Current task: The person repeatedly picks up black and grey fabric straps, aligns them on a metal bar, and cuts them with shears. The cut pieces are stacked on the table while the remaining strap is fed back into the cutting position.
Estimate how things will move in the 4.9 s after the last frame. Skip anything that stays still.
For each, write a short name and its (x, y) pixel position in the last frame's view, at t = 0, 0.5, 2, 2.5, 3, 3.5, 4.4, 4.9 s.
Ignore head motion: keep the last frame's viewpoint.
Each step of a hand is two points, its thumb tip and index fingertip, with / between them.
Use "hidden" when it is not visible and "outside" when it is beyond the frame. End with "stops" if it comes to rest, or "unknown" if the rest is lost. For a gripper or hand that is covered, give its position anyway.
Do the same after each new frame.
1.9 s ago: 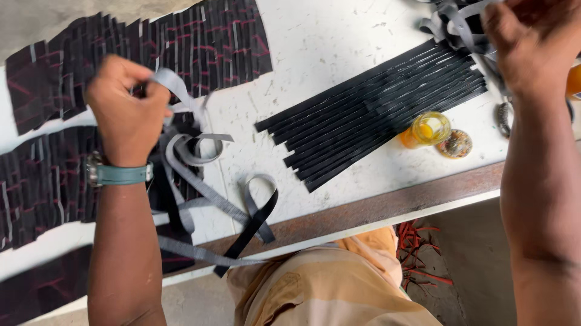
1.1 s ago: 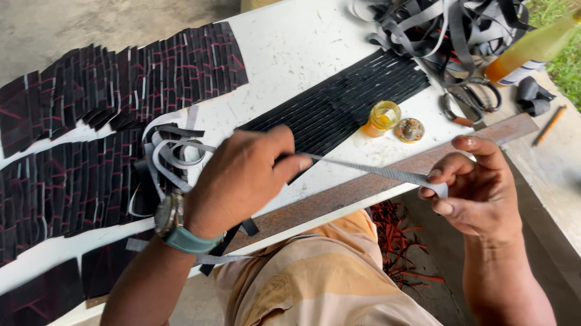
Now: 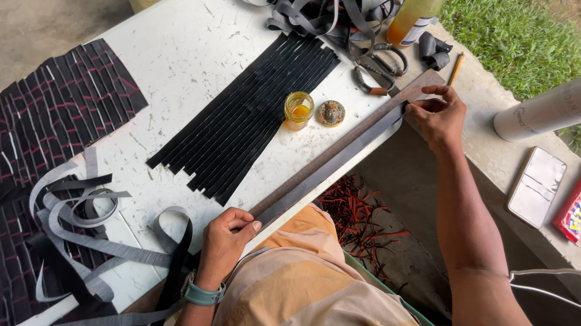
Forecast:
right hand: (411, 107)/(424, 92) (407, 111)/(425, 84) (418, 138)/(417, 90) (419, 142)/(424, 102) (409, 153)/(415, 109) (394, 176)/(390, 128) (408, 157)/(393, 124) (361, 125)/(333, 102)

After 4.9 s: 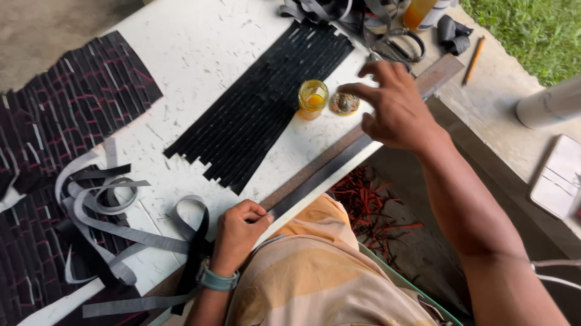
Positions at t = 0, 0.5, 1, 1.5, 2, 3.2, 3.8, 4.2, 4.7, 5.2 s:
black and grey fabric strap: (341, 158) (333, 162) (335, 159) (337, 159) (337, 159) (332, 163) (337, 160) (341, 156) (228, 76) (203, 75)
left hand: (270, 217)/(262, 216) (262, 220)/(256, 217) (260, 217)/(253, 214) (259, 221)/(252, 215) (259, 218)/(252, 214) (261, 218)/(254, 216) (259, 216)/(252, 209) (259, 219)/(253, 210) (135, 177)/(121, 171) (138, 141)/(124, 136)
right hand: (372, 116)/(344, 93) (331, 104)/(305, 108) (375, 210)/(366, 138) (363, 203)/(365, 144) (346, 230)/(323, 178) (290, 249)/(262, 230) (415, 96)/(427, 59) (430, 83)/(438, 47) outside (283, 23)/outside

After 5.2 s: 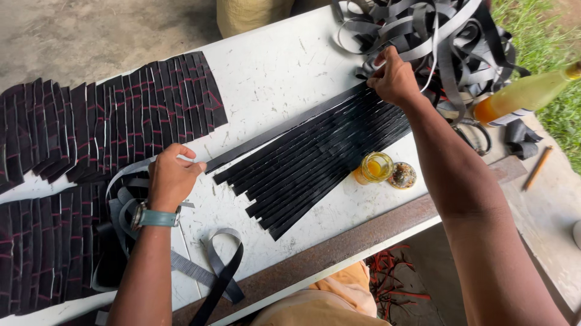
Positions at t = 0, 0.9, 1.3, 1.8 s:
black and grey fabric strap: (289, 124) (310, 126) stops
left hand: (204, 165)/(193, 157) (210, 168)/(194, 164) (235, 236)/(246, 223) (243, 272)/(257, 263)
right hand: (370, 80)/(380, 60) (373, 78)/(383, 52) (426, 79)/(440, 59) (406, 212)/(420, 181)

